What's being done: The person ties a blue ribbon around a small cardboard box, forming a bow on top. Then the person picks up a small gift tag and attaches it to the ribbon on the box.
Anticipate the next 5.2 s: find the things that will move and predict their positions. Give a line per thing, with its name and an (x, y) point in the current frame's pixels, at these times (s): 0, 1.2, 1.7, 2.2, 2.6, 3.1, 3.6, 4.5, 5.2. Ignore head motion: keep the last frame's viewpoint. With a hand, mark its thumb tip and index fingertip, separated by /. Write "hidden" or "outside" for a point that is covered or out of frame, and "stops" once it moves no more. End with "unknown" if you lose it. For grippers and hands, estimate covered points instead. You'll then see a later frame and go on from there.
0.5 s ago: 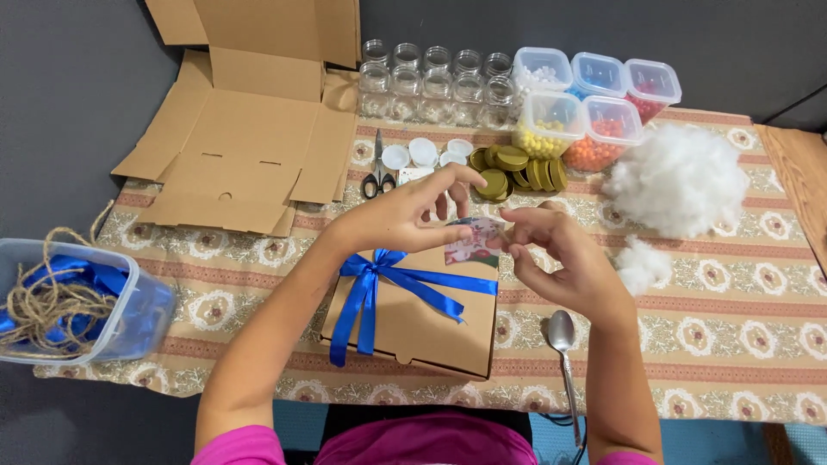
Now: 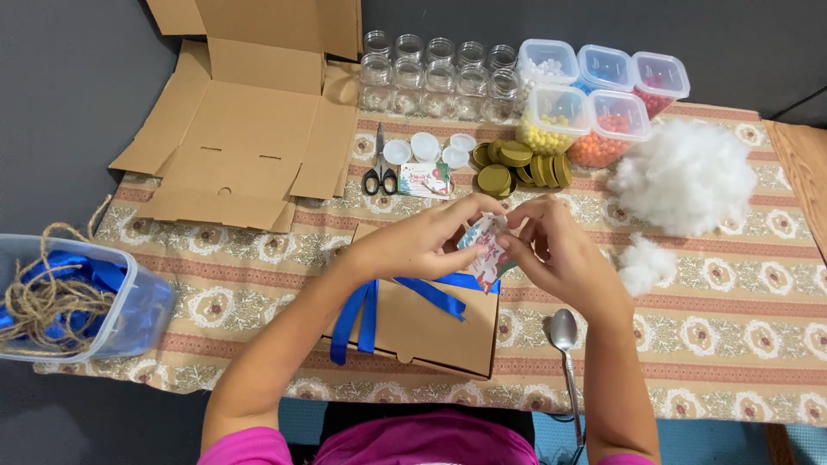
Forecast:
Christmas gift tag: (486, 251) (485, 332) (496, 357) (499, 341) (503, 331) (492, 327) (491, 316) (479, 303) (479, 302)
left hand: (478, 248)/(503, 211) (442, 271)/(454, 267) (450, 279)/(447, 278) (443, 272)/(452, 270) (421, 297)/(431, 294) (454, 261)/(460, 258) (464, 255)/(461, 254) (453, 271)/(455, 265) (446, 265)/(451, 256)
right hand: (504, 242)/(513, 219) (484, 318)/(482, 306) (481, 338)/(457, 323) (480, 322)/(457, 315) (485, 311)/(465, 304) (481, 307)/(467, 290) (482, 300)/(480, 289) (463, 283)/(470, 260) (460, 271)/(461, 265)

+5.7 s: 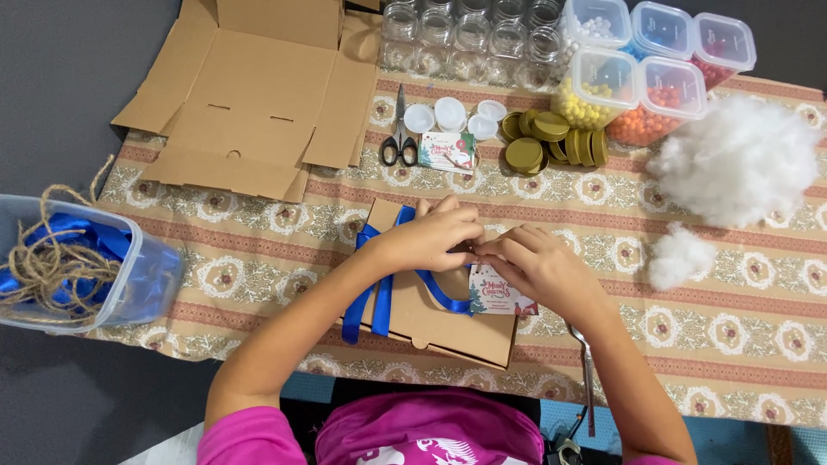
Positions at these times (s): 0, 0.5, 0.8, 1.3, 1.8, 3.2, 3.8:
Christmas gift tag: (503, 289) (504, 290) (503, 290) (503, 290) (505, 291) (486, 311) (495, 299)
left hand: (474, 259)/(469, 247) (474, 258)/(473, 249) (475, 262)/(475, 253) (474, 255)/(469, 248) (474, 266)/(480, 263) (475, 277)/(476, 262) (466, 273)/(467, 264)

